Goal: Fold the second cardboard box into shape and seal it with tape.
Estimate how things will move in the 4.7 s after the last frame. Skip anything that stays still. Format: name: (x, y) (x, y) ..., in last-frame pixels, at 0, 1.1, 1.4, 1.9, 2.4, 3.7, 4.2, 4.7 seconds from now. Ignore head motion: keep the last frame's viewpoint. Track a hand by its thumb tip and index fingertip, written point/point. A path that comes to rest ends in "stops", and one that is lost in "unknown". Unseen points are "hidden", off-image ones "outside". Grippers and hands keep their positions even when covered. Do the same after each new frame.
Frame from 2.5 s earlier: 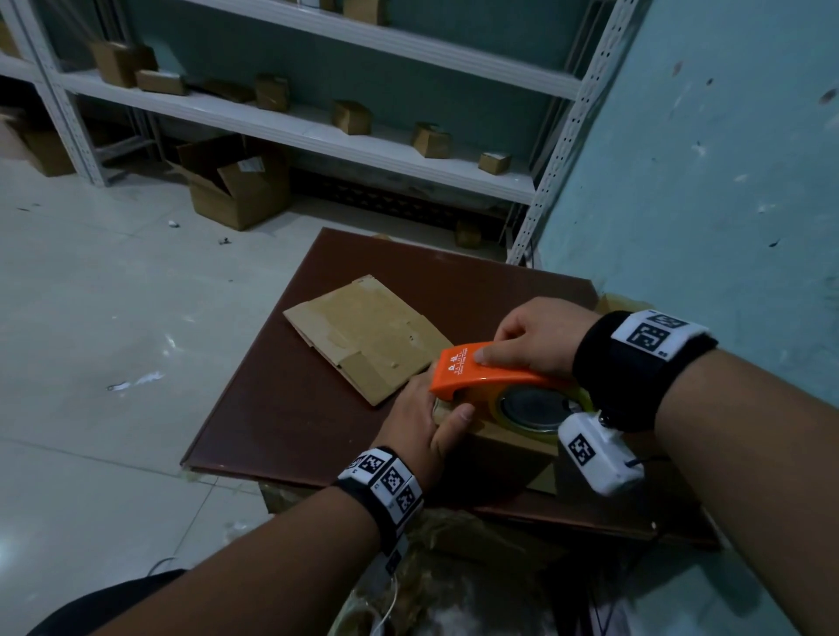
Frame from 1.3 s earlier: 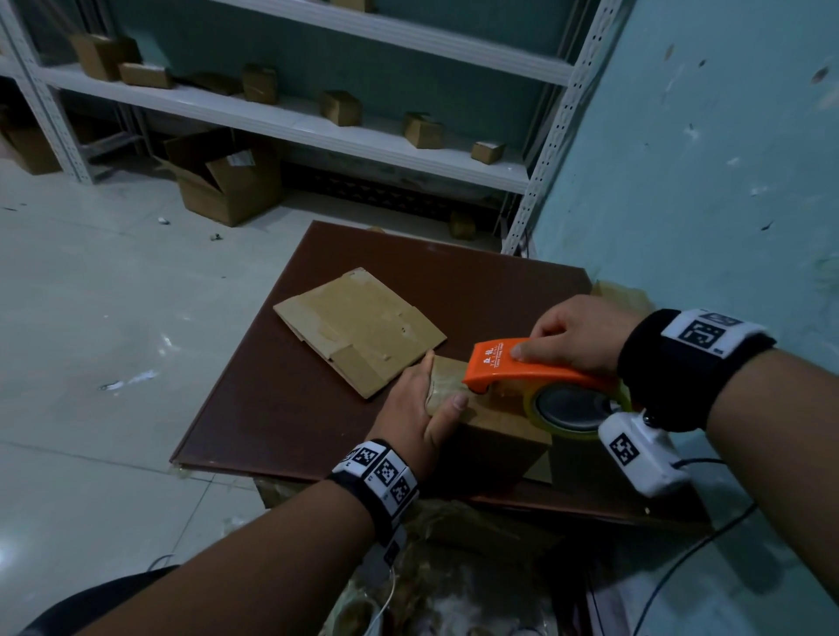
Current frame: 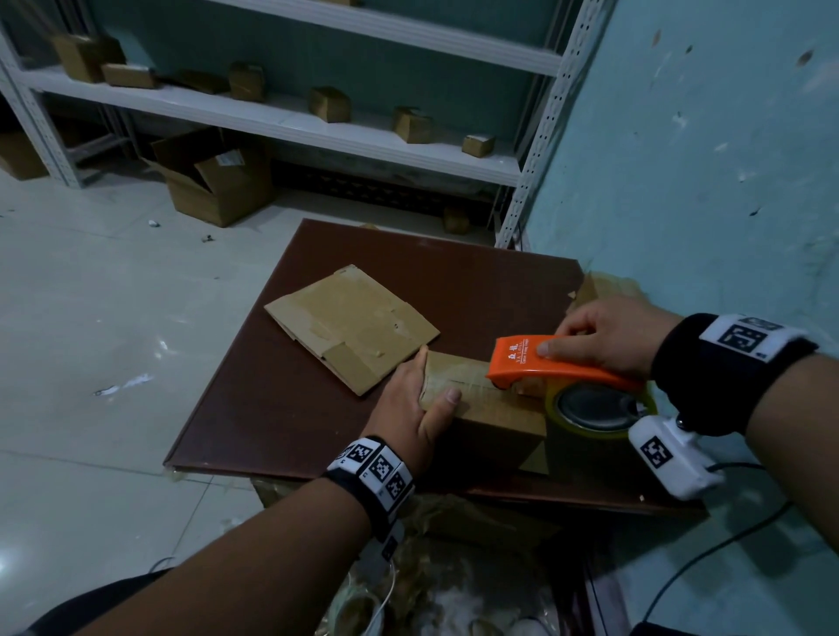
orange tape dispenser: (566, 380) (616, 390) (630, 392) (627, 403) (629, 407) (676, 409) (615, 390) (600, 399)
left hand: (456, 389)/(423, 347) (456, 387)/(425, 347) (457, 387)/(426, 347) (459, 388)/(425, 348) (473, 397)/(416, 334) (538, 434)/(543, 361) (534, 433)/(542, 362) (532, 428)/(539, 360)
right hand: (534, 343)/(550, 352) (589, 357)/(597, 369) (606, 361)/(608, 369) (599, 384)/(599, 383) (588, 383)/(595, 384) (620, 384)/(627, 383) (568, 377)/(598, 375) (571, 373)/(594, 366)

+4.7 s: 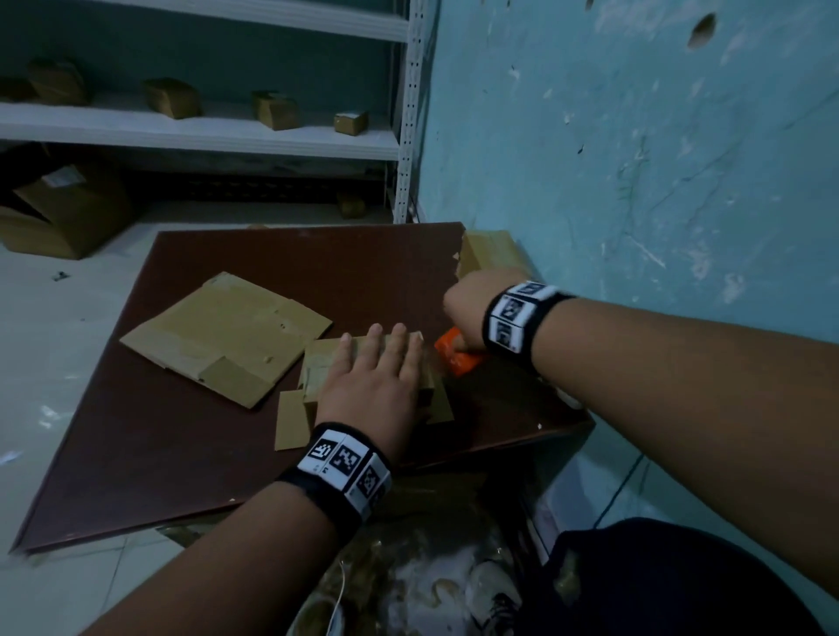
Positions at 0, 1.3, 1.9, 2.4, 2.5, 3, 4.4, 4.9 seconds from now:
small cardboard box: (367, 387) (368, 381) (395, 370) (366, 387) (367, 386) (364, 380) (368, 359) (368, 359)
orange tape dispenser: (459, 351) (499, 365) (499, 365) (499, 365) (499, 365) (499, 365) (467, 304) (437, 346)
left hand: (425, 393)/(420, 327) (415, 385)/(399, 326) (401, 364)/(382, 286) (358, 341)/(303, 343) (338, 342)/(302, 348) (277, 312)/(306, 335) (334, 304)/(323, 288) (348, 324)/(358, 303)
right hand: (453, 332)/(472, 320) (431, 350)/(425, 360) (449, 316)/(433, 337) (391, 334)/(405, 331) (401, 337)/(407, 333) (426, 327)/(419, 323) (476, 315)/(465, 270) (452, 352)/(427, 301)

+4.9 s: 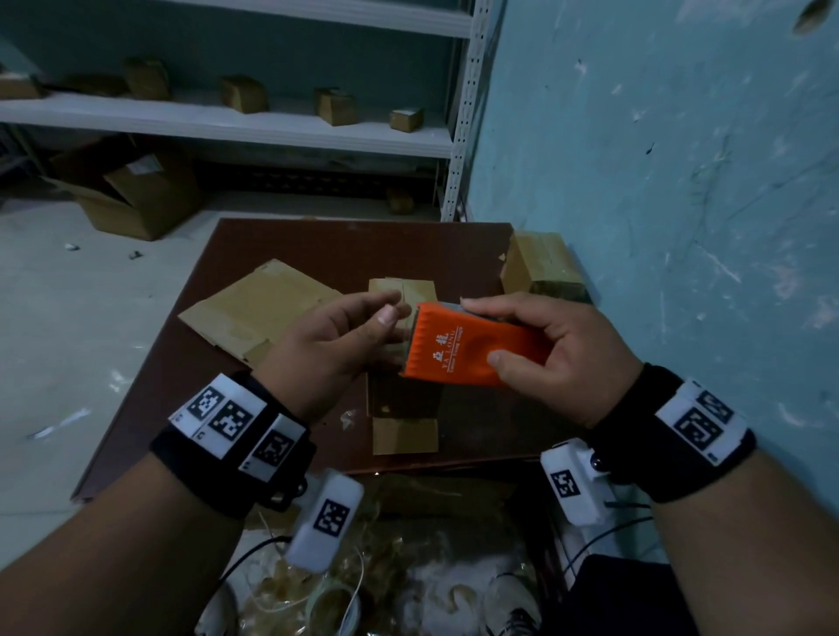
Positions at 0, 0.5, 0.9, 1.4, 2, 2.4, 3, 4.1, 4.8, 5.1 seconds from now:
small cardboard box: (400, 357) (400, 357) (400, 357) (400, 357) (408, 331) (416, 335) (418, 337) (416, 344) stops
orange tape dispenser: (475, 348) (465, 354) (512, 354) (491, 361) (484, 345) (497, 336) (514, 330) (490, 362) stops
left hand: (385, 317)/(397, 297) (397, 344)/(386, 339) (370, 362)/(355, 353) (375, 360)/(355, 338) (415, 345)/(408, 288) (415, 350)/(415, 314) (419, 353)/(414, 321) (416, 345)/(415, 336) (426, 368)/(416, 331) (418, 375)/(415, 324)
right hand: (490, 355)/(467, 300) (465, 367)/(458, 307) (508, 366)/(499, 313) (483, 372)/(485, 322) (477, 360)/(481, 315) (485, 352)/(491, 310) (503, 342)/(512, 307) (463, 313)/(472, 312) (440, 336)/(447, 308) (446, 375)/(441, 318)

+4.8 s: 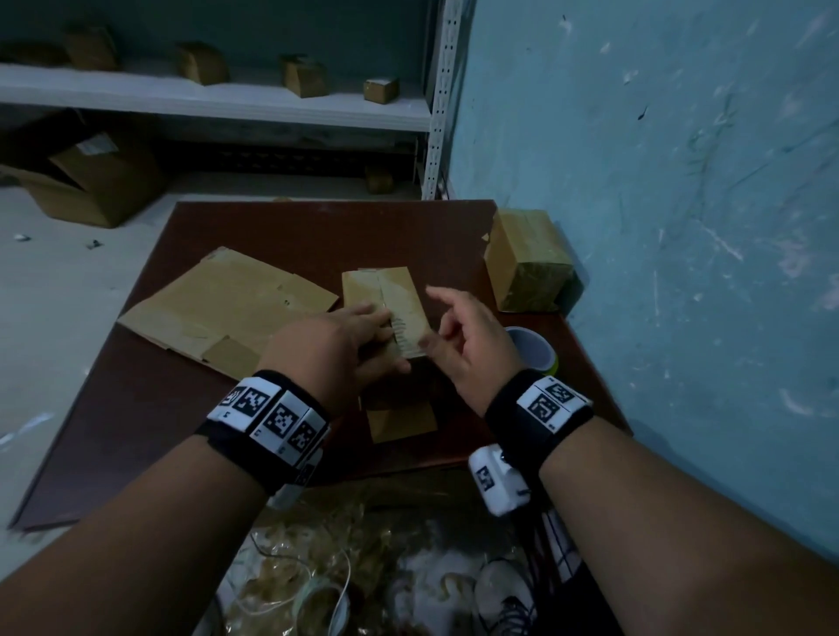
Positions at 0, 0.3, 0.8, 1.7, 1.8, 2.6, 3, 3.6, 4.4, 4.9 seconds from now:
small cardboard box: (392, 341) (394, 342) (393, 344) (393, 345) (392, 344) (380, 343) (382, 343) (381, 344) (378, 334) (371, 327)
left hand: (404, 363)/(393, 321) (397, 371)/(392, 315) (396, 378)/(392, 323) (395, 377)/(393, 323) (391, 378)/(391, 321) (344, 361)/(325, 340) (342, 360)/(346, 350) (372, 378)/(347, 359) (363, 345)/(372, 322) (425, 345)/(356, 291)
right hand: (419, 328)/(427, 295) (427, 368)/(421, 306) (441, 358)/(444, 360) (428, 365)/(415, 315) (423, 366)/(413, 315) (401, 365)/(408, 321) (404, 364)/(410, 319) (402, 365)/(407, 319) (417, 315)/(417, 286) (452, 287)/(435, 299)

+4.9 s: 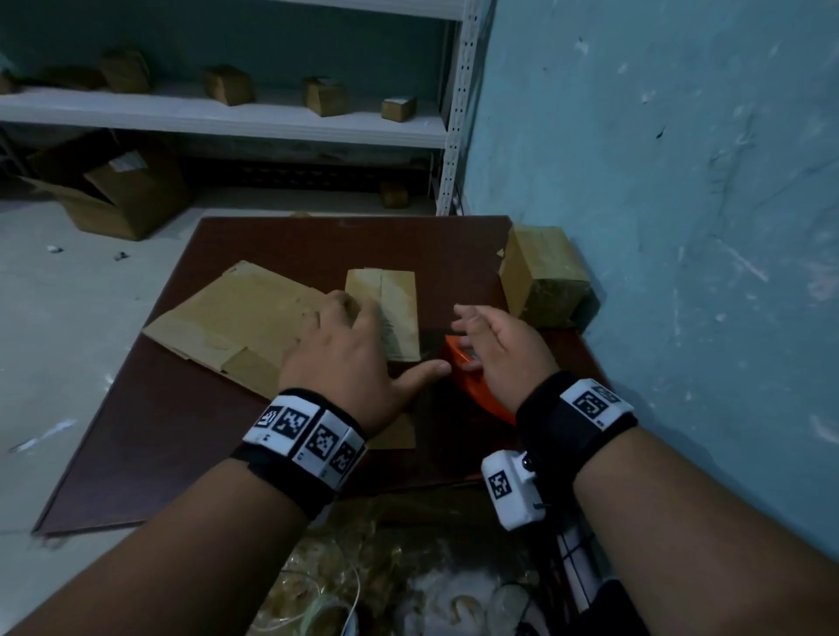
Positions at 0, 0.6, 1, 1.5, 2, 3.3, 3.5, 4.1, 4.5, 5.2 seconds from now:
small cardboard box: (387, 344) (378, 357) (371, 363) (384, 359) (388, 359) (377, 356) stops
orange tape dispenser: (482, 380) (482, 380) (482, 380) (482, 380) (504, 421) (476, 401) (464, 402) (490, 374) (485, 372) (459, 355)
left hand: (441, 362)/(372, 308) (341, 383)/(372, 315) (326, 350)/(357, 319) (381, 388)/(386, 340) (389, 377)/(390, 337) (404, 376)/(405, 371) (395, 361)/(398, 366) (333, 339)/(331, 344) (326, 353)/(325, 355) (361, 345)/(327, 282)
right hand: (468, 305)/(450, 316) (418, 378)/(447, 283) (397, 403)/(431, 301) (405, 373)/(408, 355) (493, 447)/(494, 384) (480, 412)/(447, 335) (449, 395)/(443, 341) (475, 381)/(475, 317) (464, 383)/(471, 320) (436, 364)/(457, 306)

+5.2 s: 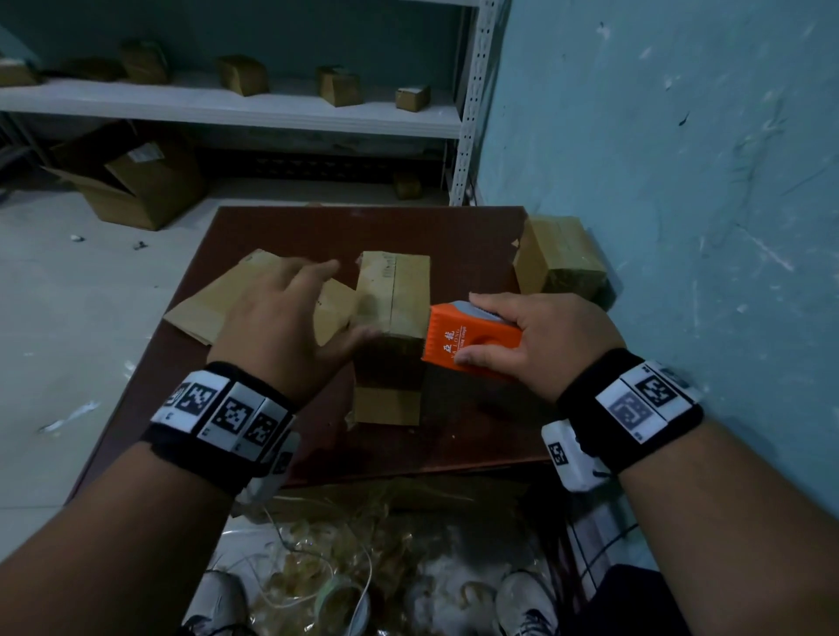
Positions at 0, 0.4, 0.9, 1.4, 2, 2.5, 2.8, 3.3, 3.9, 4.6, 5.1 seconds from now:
small cardboard box: (392, 330) (396, 333) (398, 335) (399, 349) (395, 350) (400, 356) stops
orange tape dispenser: (477, 340) (480, 337) (517, 338) (507, 348) (520, 357) stops
left hand: (378, 331)/(344, 269) (402, 341)/(413, 306) (406, 343)/(414, 313) (409, 363)/(413, 325) (421, 358)/(413, 325) (394, 368)/(384, 367) (389, 364)/(384, 364) (383, 363)/(394, 360) (400, 376)/(386, 371) (385, 397)/(392, 364) (386, 391)/(390, 359)
right hand: (452, 350)/(473, 294) (457, 354)/(477, 300) (493, 354)/(509, 299) (488, 351)/(515, 337) (452, 327)/(459, 309) (432, 357)/(445, 358) (433, 347)/(450, 359) (430, 350)/(450, 343) (427, 368)/(422, 338) (433, 382)/(425, 341) (449, 371)/(449, 342)

